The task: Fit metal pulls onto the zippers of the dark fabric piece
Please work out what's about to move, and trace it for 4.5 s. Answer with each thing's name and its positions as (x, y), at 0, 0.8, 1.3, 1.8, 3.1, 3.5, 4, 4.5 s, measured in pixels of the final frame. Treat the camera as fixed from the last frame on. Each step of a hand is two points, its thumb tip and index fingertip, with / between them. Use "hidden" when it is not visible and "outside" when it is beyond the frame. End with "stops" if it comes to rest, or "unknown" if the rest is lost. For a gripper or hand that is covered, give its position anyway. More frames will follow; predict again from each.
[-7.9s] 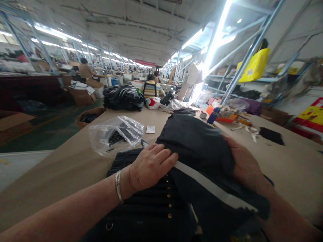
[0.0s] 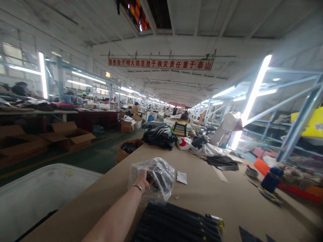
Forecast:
bunch of black and metal zipper pulls: (150, 179) (145, 222) outside outside (191, 211) (191, 213) (190, 214) (186, 213)
left hand: (151, 165)/(152, 169) (158, 206)/(152, 210) outside outside (200, 209)/(198, 209) (200, 214)/(198, 213) (198, 216)/(196, 215) (194, 213)/(191, 214)

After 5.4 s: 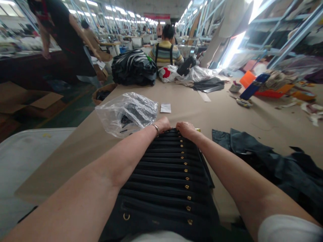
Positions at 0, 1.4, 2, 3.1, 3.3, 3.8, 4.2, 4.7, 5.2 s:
bunch of black and metal zipper pulls: (166, 130) (155, 165) (162, 168) (167, 151) (169, 143) (171, 131) (171, 131) (170, 132) (168, 131)
left hand: (172, 129)/(169, 130) (167, 153)/(163, 154) (172, 150)/(167, 157) (173, 139)/(174, 143) (176, 134)/(175, 136) (178, 128)/(175, 130) (178, 128)/(174, 130) (178, 130)/(176, 130) (177, 128)/(173, 129)
right hand: (178, 128)/(177, 130) (177, 146)/(179, 145) (165, 167)/(166, 167) (180, 135)/(180, 136) (179, 131)/(178, 131) (182, 129)/(178, 128) (182, 129)/(179, 130) stops

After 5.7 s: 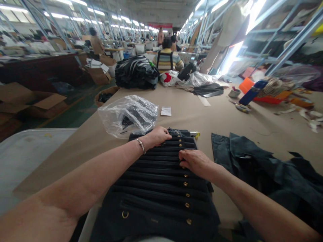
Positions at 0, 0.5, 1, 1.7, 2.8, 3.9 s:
bunch of black and metal zipper pulls: (164, 140) (171, 148) (170, 139) (169, 136) (166, 137) (166, 138)
metal zipper pull: (181, 160) (181, 138) (179, 131) (178, 132) hidden hidden
left hand: (172, 137)/(170, 139) (182, 140)/(180, 143) (180, 130)/(179, 136) (176, 135)/(175, 136) (175, 127)/(174, 132) (176, 134)/(174, 136)
right hand: (182, 164)/(182, 162) (182, 138)/(183, 137) (180, 130)/(181, 131) (181, 135)/(178, 135) (171, 137)/(171, 134) (180, 132)/(180, 135)

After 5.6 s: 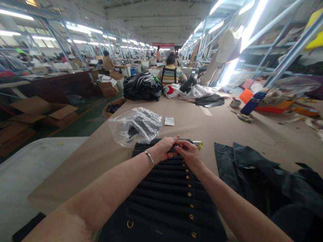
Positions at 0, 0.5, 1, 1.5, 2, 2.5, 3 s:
bunch of black and metal zipper pulls: (172, 148) (173, 151) (175, 151) (174, 151) (170, 154) (169, 155) (172, 153)
left hand: (180, 137)/(181, 144) (181, 141)/(181, 147) (182, 151)/(180, 152) (178, 152)/(177, 152) (180, 144)/(180, 148) stops
right hand: (174, 147)/(175, 145) (184, 144)/(185, 145) (185, 152)/(183, 152) (187, 154)/(185, 154) (172, 156)/(169, 154) (170, 157)/(166, 157) (186, 147)/(185, 148)

